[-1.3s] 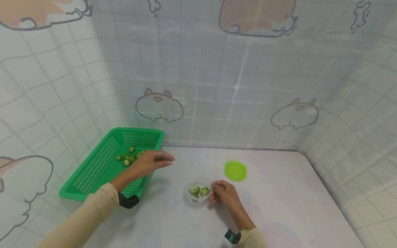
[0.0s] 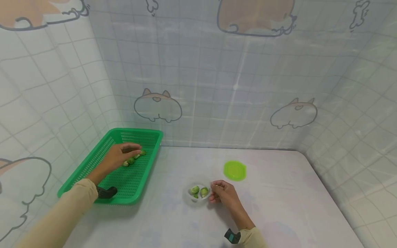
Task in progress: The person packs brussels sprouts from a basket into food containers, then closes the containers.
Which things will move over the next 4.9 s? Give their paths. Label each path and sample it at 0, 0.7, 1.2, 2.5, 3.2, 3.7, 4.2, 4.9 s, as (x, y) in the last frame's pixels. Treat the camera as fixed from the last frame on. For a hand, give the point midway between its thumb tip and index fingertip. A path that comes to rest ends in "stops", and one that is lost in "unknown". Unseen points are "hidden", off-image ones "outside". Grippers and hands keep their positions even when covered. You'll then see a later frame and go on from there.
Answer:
left hand: (132, 151) (128, 155) (126, 156) (126, 159) (126, 160) (125, 159) (125, 158) (123, 153)

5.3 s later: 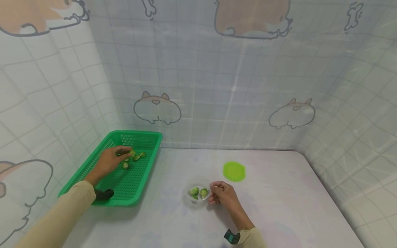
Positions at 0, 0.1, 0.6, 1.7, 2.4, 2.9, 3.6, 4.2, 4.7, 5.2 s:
green brussels sprout: (133, 153) (134, 152) (145, 151) (171, 161) (183, 170) (193, 181) (201, 191) (203, 195) stops
left hand: (125, 153) (126, 153) (136, 152) (163, 161) (177, 171) (187, 181) (195, 192) (198, 197) stops

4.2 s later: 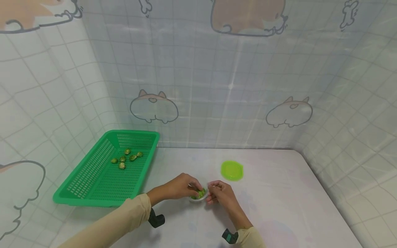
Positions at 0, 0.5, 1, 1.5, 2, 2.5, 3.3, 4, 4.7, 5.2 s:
left hand: (195, 196) (195, 197) (195, 196) (194, 193) (188, 181) (179, 171) (160, 160) (137, 151) (123, 153) (118, 156)

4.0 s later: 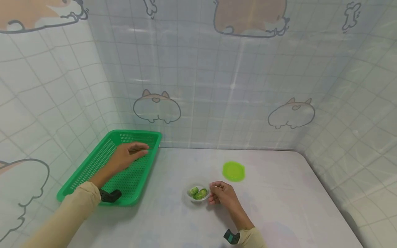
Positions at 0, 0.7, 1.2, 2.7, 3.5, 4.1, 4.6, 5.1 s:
pale green brussels sprout: (125, 165) (125, 165) (125, 165) (123, 163) (123, 162) (125, 158) (129, 154) (135, 151)
left hand: (140, 151) (125, 153) (120, 156) (117, 164) (116, 164) (119, 159) (122, 156) (128, 153)

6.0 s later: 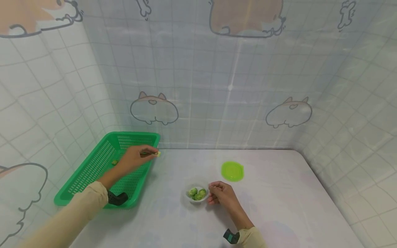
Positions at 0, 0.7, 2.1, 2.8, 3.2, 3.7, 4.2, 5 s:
pale green brussels sprout: (158, 154) (180, 164) (200, 183) (201, 187) stops
left hand: (150, 155) (172, 166) (195, 185) (196, 189) (198, 188) (197, 185) (195, 185) (189, 177)

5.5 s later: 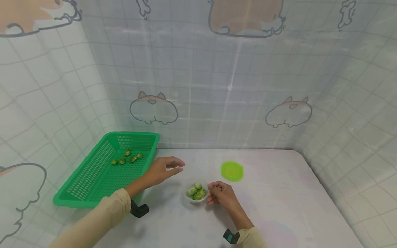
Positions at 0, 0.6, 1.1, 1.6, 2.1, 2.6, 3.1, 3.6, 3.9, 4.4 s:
left hand: (177, 169) (156, 160) (140, 156) (125, 154) (113, 154) (110, 159) (110, 160) (109, 163) (109, 163) (112, 160)

